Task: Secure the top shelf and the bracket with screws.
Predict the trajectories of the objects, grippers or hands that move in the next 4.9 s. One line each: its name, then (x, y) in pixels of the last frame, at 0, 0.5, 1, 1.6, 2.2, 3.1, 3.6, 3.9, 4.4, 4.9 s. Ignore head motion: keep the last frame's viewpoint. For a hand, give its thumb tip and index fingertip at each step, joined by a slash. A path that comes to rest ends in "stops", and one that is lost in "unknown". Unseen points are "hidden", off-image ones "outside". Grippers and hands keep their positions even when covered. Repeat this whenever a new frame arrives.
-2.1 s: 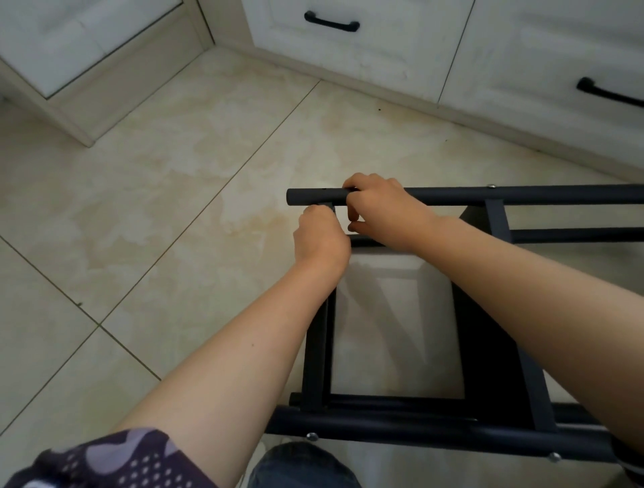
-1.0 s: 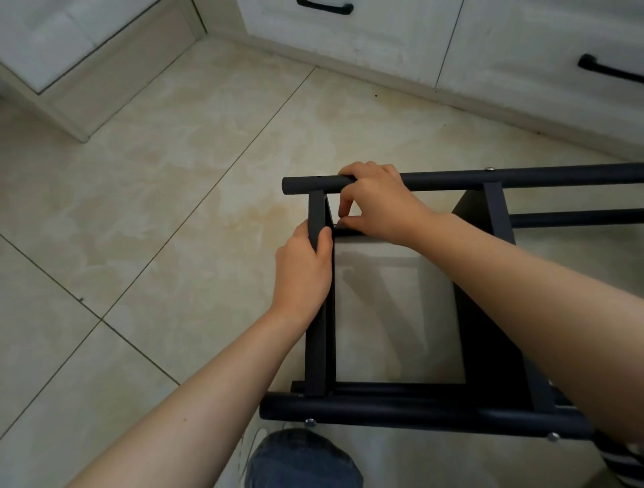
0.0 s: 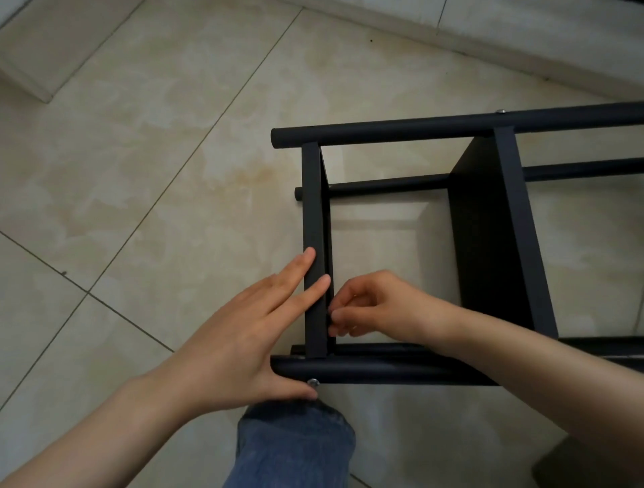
left hand: (320, 397)/(328, 272) (327, 404)/(339, 283) (330, 382)/(326, 288) (330, 377)/(325, 290) (331, 380)/(326, 291) (333, 380)/(328, 292) stops
right hand: (331, 316)/(329, 319) (325, 336)/(323, 342) (322, 339)/(318, 345) (317, 348)/(326, 358) (315, 349)/(317, 360) (316, 349)/(324, 357) (318, 348)/(320, 354) (314, 348)/(327, 358) (314, 346)/(323, 356) (322, 350)/(325, 355)

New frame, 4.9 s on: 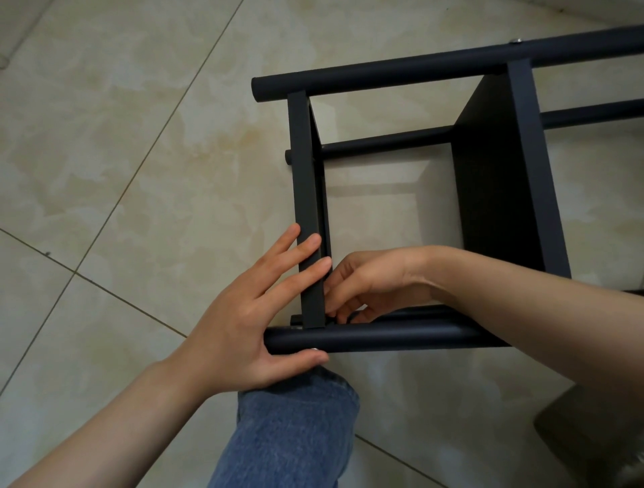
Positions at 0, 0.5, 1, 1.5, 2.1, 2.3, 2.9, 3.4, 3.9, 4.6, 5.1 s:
black three-tier shelf rack: (510, 183) (511, 183) (511, 184) (511, 183) (510, 184) (510, 184) (511, 187) (521, 193) (544, 209) outside hidden
left hand: (332, 341)/(325, 256) (332, 341)/(325, 257) (332, 341)/(325, 259) (333, 341)/(326, 258) (331, 343)/(324, 258) (331, 342)/(324, 259) (330, 345)/(328, 257) (313, 348)/(288, 266) (292, 319)/(294, 276) (314, 222)/(324, 208) unknown
right hand: (319, 316)/(322, 321) (319, 317)/(320, 321) (317, 316)/(320, 323) (312, 318)/(323, 323) (315, 317)/(319, 324) (313, 316)/(324, 323) (315, 315)/(322, 325) (357, 322)/(343, 323) (398, 334)/(379, 308) (502, 262)/(489, 223) unknown

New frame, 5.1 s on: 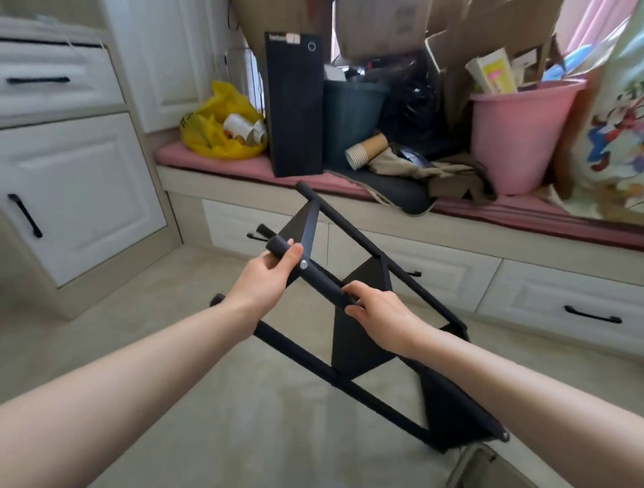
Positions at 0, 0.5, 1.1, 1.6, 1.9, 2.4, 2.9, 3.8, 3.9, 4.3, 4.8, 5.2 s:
black three-tier shelf rack: (360, 332) (344, 304) (352, 348) (348, 339) (344, 339) (340, 337) (358, 376) (434, 379) (434, 376) (424, 368) (459, 384) (467, 377)
left hand: (297, 240)/(291, 243) (330, 178)/(325, 199) (350, 215)/(342, 223) (304, 261)/(320, 244) (291, 258)/(292, 230) (259, 235)/(262, 211) (236, 216)/(241, 197) (303, 210)/(310, 191) (303, 211)/(309, 190) (366, 221)/(363, 183) (547, 324)/(533, 318) (549, 305)/(553, 292)
right hand: (346, 303)/(339, 293) (344, 271)/(339, 256) (339, 300)/(340, 299) (449, 257)/(461, 252) (456, 255)/(458, 241) (440, 273)/(443, 255) (467, 328)/(476, 301) (530, 372)/(542, 326) (524, 368)/(543, 326) (518, 366)/(527, 335) (601, 305)/(594, 286) (624, 279)/(619, 242)

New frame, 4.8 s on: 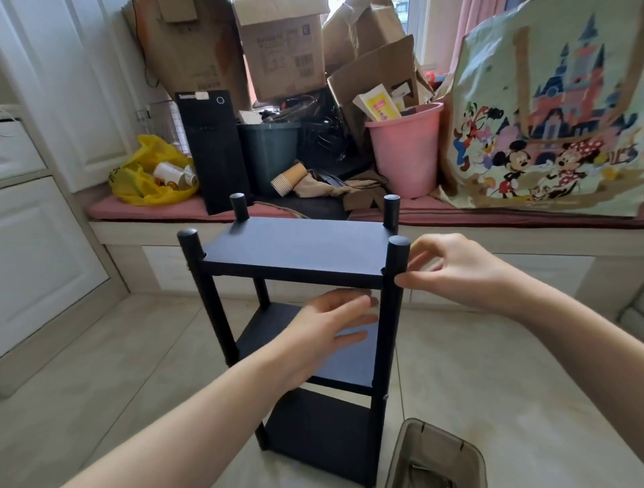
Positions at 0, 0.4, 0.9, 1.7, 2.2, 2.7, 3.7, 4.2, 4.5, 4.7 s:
black three-tier shelf rack: (317, 352) (322, 346) (323, 348) (323, 349) (317, 350) (301, 338) (273, 333) (262, 341) (262, 352) (268, 353)
left hand: (369, 297)/(374, 295) (372, 284)/(384, 274) (373, 289)/(381, 279) (382, 282)/(389, 271) (363, 277)/(375, 273) (277, 237)/(300, 250) (216, 274)/(221, 261) (205, 296)/(202, 322) (284, 291)/(302, 286) (287, 283)/(305, 280)
right hand: (392, 277)/(395, 265) (401, 257)/(387, 235) (398, 256)/(385, 230) (402, 253)/(393, 231) (393, 255)/(399, 227) (368, 249)/(366, 235) (296, 298)/(316, 269) (290, 293)/(300, 267) (296, 254)/(292, 254) (298, 252)/(285, 235)

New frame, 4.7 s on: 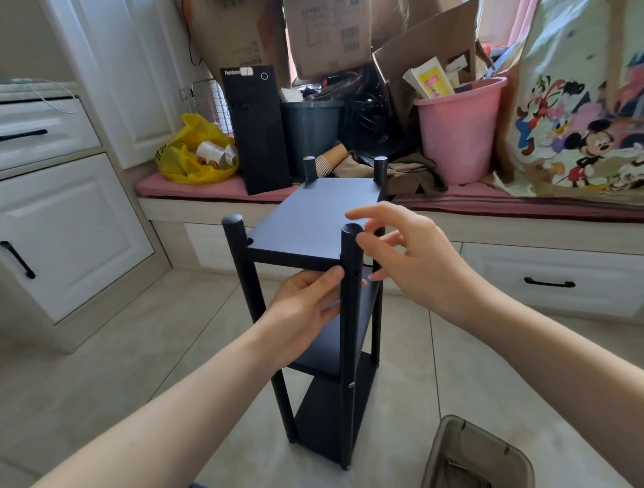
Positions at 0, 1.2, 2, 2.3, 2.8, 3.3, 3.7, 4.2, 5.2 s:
black three-tier shelf rack: (322, 337) (336, 333) (335, 337) (338, 336) (337, 334) (344, 320) (345, 316) (338, 330) (323, 340)
translucent brown plastic hardware tub: (476, 459) (476, 459) outside outside (402, 465) stops
silver screw: hidden hidden hidden hidden hidden hidden hidden (382, 438) (370, 280)
left hand: (343, 266)/(359, 264) (343, 268)/(359, 264) (344, 272)/(361, 271) (344, 272)/(361, 271) (343, 272)/(360, 271) (347, 273)/(358, 267) (347, 275)/(358, 268) (353, 274)/(362, 267) (342, 270)/(352, 261)
right hand: (359, 233)/(345, 214) (416, 269)/(407, 280) outside outside (392, 461)/(396, 467) (382, 462)/(381, 456) (386, 470)/(379, 454) (378, 444)/(379, 435) (371, 297)/(386, 293)

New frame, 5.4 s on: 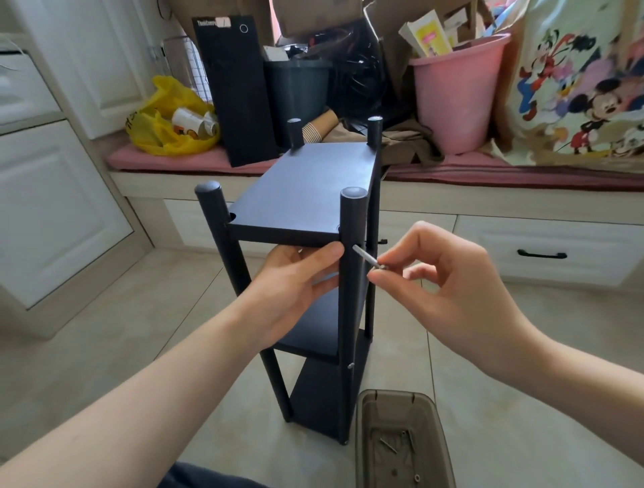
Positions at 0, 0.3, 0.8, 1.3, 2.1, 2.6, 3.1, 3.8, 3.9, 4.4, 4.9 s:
silver screw: (367, 258) (366, 258) (369, 257) (366, 252) (358, 248) (358, 247) (359, 247) (360, 248) (358, 249) (358, 248) (353, 249)
right hand: (370, 276)/(385, 271) (372, 278)/(384, 273) (372, 276)/(384, 269) (360, 266)/(375, 262) (349, 256)/(363, 255) (347, 255)/(365, 255) (347, 252)/(364, 254) (352, 254)/(362, 258) (357, 251)/(360, 258) (356, 245)/(365, 256) (352, 248)/(336, 216)

